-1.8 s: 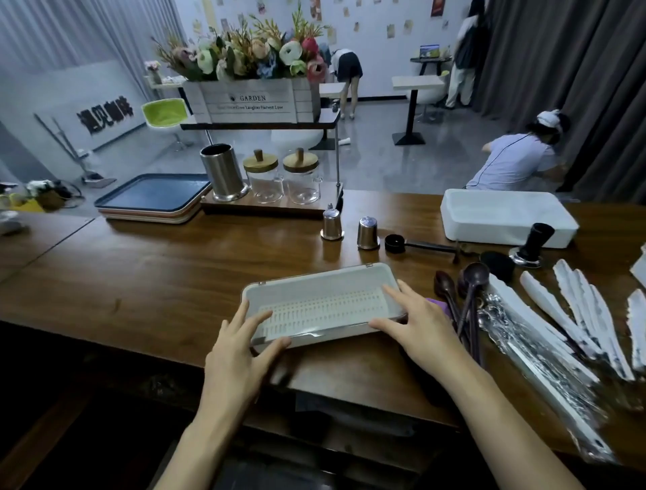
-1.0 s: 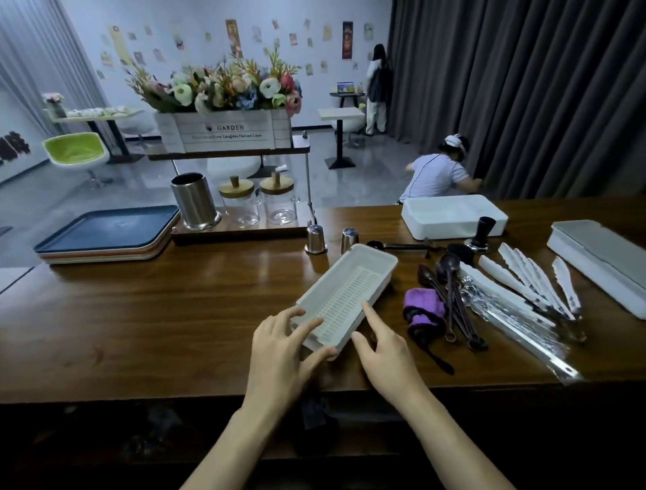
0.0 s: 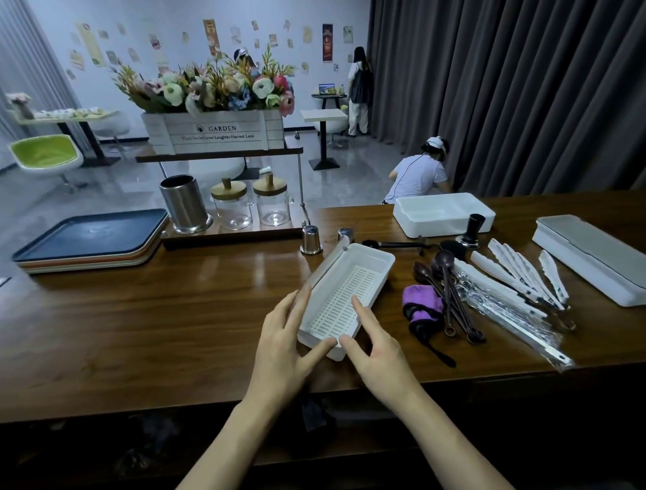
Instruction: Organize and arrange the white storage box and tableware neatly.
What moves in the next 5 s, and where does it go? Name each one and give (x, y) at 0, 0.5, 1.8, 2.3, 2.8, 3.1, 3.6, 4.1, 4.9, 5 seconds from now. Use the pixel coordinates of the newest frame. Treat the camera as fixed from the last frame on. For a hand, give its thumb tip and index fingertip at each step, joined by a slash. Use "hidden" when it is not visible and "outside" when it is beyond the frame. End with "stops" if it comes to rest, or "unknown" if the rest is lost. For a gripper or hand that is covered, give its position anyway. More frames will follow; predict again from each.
white storage box with clear lid: (345, 297) (364, 297) (408, 279) (406, 279) (375, 282) (359, 287) (359, 295) (368, 296) (396, 305) (395, 306)
white plastic tongs: (533, 283) (533, 283) (529, 277) (523, 272) (430, 259) (361, 284) (350, 295) (345, 299) stops
white plastic tongs: hidden hidden hidden hidden hidden hidden hidden (519, 271) (539, 278) (541, 277)
left hand: (334, 338)/(305, 284) (364, 341)/(296, 288) (417, 319)/(357, 289) (413, 319)/(352, 289) (367, 321)/(310, 285) (341, 321)/(288, 286) (319, 323)/(290, 286) (336, 325)/(302, 293) (390, 348)/(336, 320) (388, 348)/(340, 322)
right hand: (342, 334)/(353, 292) (455, 306)/(456, 282) (519, 281)/(552, 254) (518, 273)/(549, 247) (451, 269)/(439, 240) (387, 283)/(364, 266) (385, 285)/(361, 278) (388, 287)/(361, 281) (528, 277)/(521, 262) (542, 279)/(540, 268)

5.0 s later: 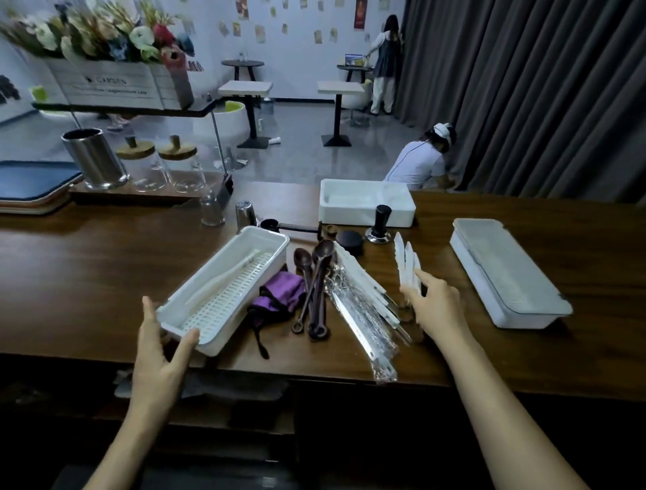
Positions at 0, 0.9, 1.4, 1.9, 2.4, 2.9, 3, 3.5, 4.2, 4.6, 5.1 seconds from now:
white storage box with clear lid: (225, 288) (225, 286) (221, 281) (212, 282) (218, 282) (220, 279) (220, 278) (226, 275) stops
white plastic tongs: (400, 281) (401, 278) (351, 259) (220, 249) (161, 270) (207, 291) (204, 288) (226, 272) (226, 272) (226, 272) hidden
white plastic tongs: hidden hidden hidden (386, 267) (386, 267) (386, 267) (386, 267) (386, 267) (386, 271) (398, 268) (302, 266)
left hand: (198, 329)/(151, 296) (189, 321)/(147, 280) (166, 307)/(142, 263) (162, 305)/(142, 263) (161, 306)/(144, 264) (160, 304)/(138, 263) (162, 301)/(140, 263) (232, 301)/(222, 268) (362, 311)/(348, 277) (343, 303)/(327, 271) (261, 300)/(243, 266)
right hand: (403, 283)/(415, 272) (389, 298)/(429, 257) (362, 279)/(363, 249) (244, 259)/(235, 239) (194, 276)/(175, 268) (229, 278)/(226, 276) (229, 274)/(224, 273) (319, 268)/(313, 258) (374, 285)/(412, 248) (397, 284)/(428, 252) (309, 281)/(312, 250)

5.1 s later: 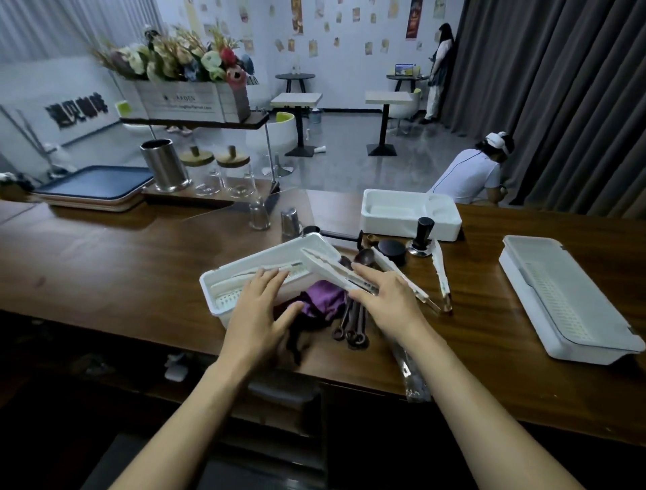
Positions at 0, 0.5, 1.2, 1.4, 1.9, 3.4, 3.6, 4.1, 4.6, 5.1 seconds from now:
white storage box with clear lid: (271, 275) (268, 280) (263, 275) (262, 275) (264, 276) (265, 279) (268, 280) (273, 279) (268, 280) (254, 282)
white plastic tongs: (341, 273) (274, 266) (225, 257) (232, 276) (263, 291) stops
white plastic tongs: (422, 278) (422, 278) (422, 278) (422, 278) (422, 278) (422, 278) (422, 278) (416, 270) (428, 284) (282, 268)
left hand: (300, 302)/(286, 269) (223, 298)/(199, 264) (216, 300)/(196, 259) (218, 300)/(208, 269) (218, 301)/(198, 263) (216, 304)/(203, 263) (220, 305)/(204, 261) (227, 302)/(209, 261) (226, 302)/(206, 263) (203, 291)/(203, 276)
right hand: (347, 288)/(352, 258) (295, 269)/(286, 255) (236, 267)/(225, 255) (247, 277)/(232, 266) (280, 282)/(264, 276) (263, 269)/(267, 263) (347, 274)/(356, 266) (395, 276)/(447, 253) (418, 297)/(458, 274) (272, 289)/(286, 267)

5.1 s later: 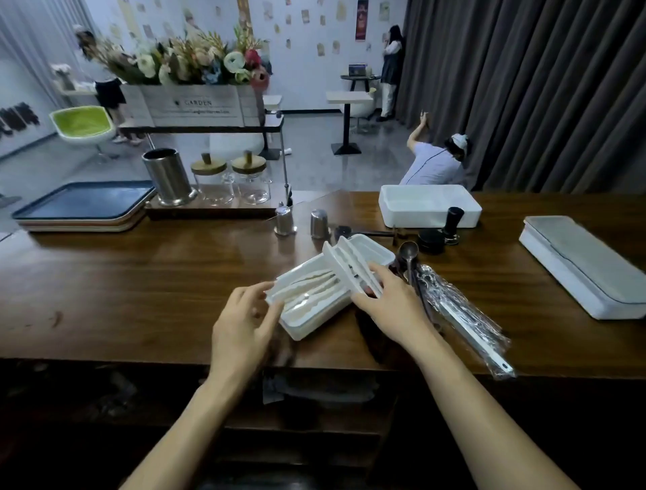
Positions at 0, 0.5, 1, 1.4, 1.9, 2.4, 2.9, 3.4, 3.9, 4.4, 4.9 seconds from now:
white storage box with clear lid: (328, 286) (340, 279) (340, 279) (340, 279) (340, 279) (340, 279) (340, 279) (339, 276) (308, 273) (295, 276) (299, 274)
white plastic tongs: (353, 269) (326, 267) (317, 270) (318, 261) (327, 265) (332, 271) (321, 271) (323, 269) (297, 267) stops
left hand: (282, 302)/(277, 286) (311, 274)/(307, 259) (336, 267)/(326, 248) (328, 279)/(326, 251) (328, 271)/(326, 248) (340, 284)/(330, 268) (340, 283)/(323, 263) (343, 286)/(327, 270) (289, 275)/(256, 236) (223, 224)/(211, 208) (249, 278)/(225, 256)
right hand: (353, 291)/(358, 267) (315, 293)/(326, 267) (333, 278)/(320, 267) (341, 279)/(332, 262) (367, 275)/(369, 246) (379, 287)/(376, 254) (381, 287)/(377, 253) (375, 279)/(371, 244) (359, 234)/(365, 211) (354, 210)/(354, 194) (366, 252)/(356, 242)

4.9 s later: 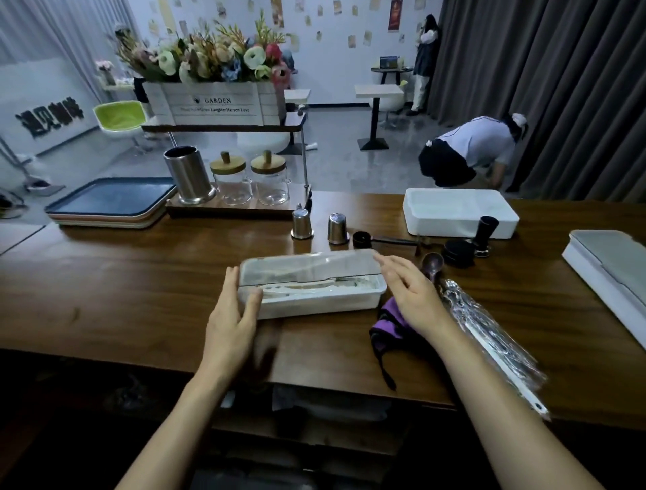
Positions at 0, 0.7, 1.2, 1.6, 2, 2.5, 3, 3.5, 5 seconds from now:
white storage box with clear lid: (311, 286) (314, 283) (311, 267) (346, 188) (358, 182) (359, 200) (357, 200) stops
white storage box with clear lid: (611, 273) (611, 273) (611, 273) (611, 273) (611, 273) (611, 273) (611, 273) (611, 273) (569, 290)
left hand: (257, 289)/(235, 263) (258, 292)/(245, 280) (260, 271)/(244, 252) (302, 184)/(288, 168) (323, 180)/(311, 168) (330, 196)/(319, 188) (325, 198)/(312, 198) (356, 201)/(356, 185) (568, 299)/(563, 267)
right hand: (384, 267)/(374, 254) (367, 282)/(372, 271) (359, 271)/(378, 252) (382, 194)/(408, 181) (385, 184)/(408, 176) (386, 201)/(405, 193) (387, 203)/(401, 190) (401, 209)/(418, 193) (594, 327)/(592, 283)

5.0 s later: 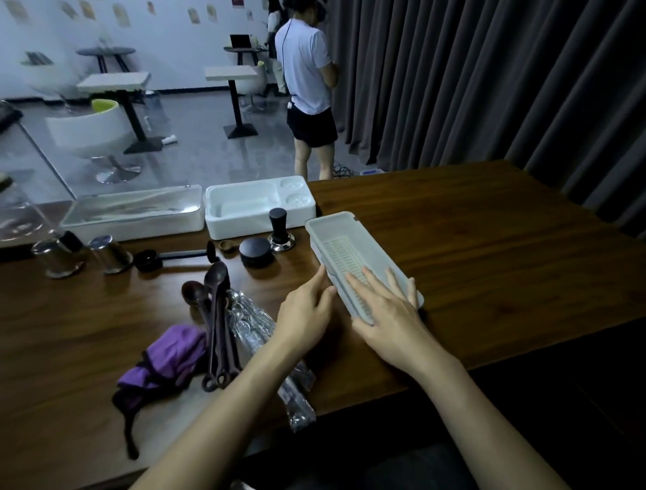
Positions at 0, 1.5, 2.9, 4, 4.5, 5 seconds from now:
white storage box with clear lid: (360, 265) (340, 282) stops
plastic-wrapped metal spoon: hidden hidden (253, 333) (329, 291) (368, 267) (375, 287)
left hand: (332, 285)/(328, 253) (334, 317)/(325, 292) (270, 340)/(243, 313) (331, 276)/(319, 257) (372, 277)/(362, 259) (359, 267)/(340, 247)
right hand: (353, 308)/(349, 265) (368, 339)/(389, 277) (368, 345)/(411, 279) (367, 341)/(414, 280) (369, 341)/(418, 283) (366, 341)/(409, 280)

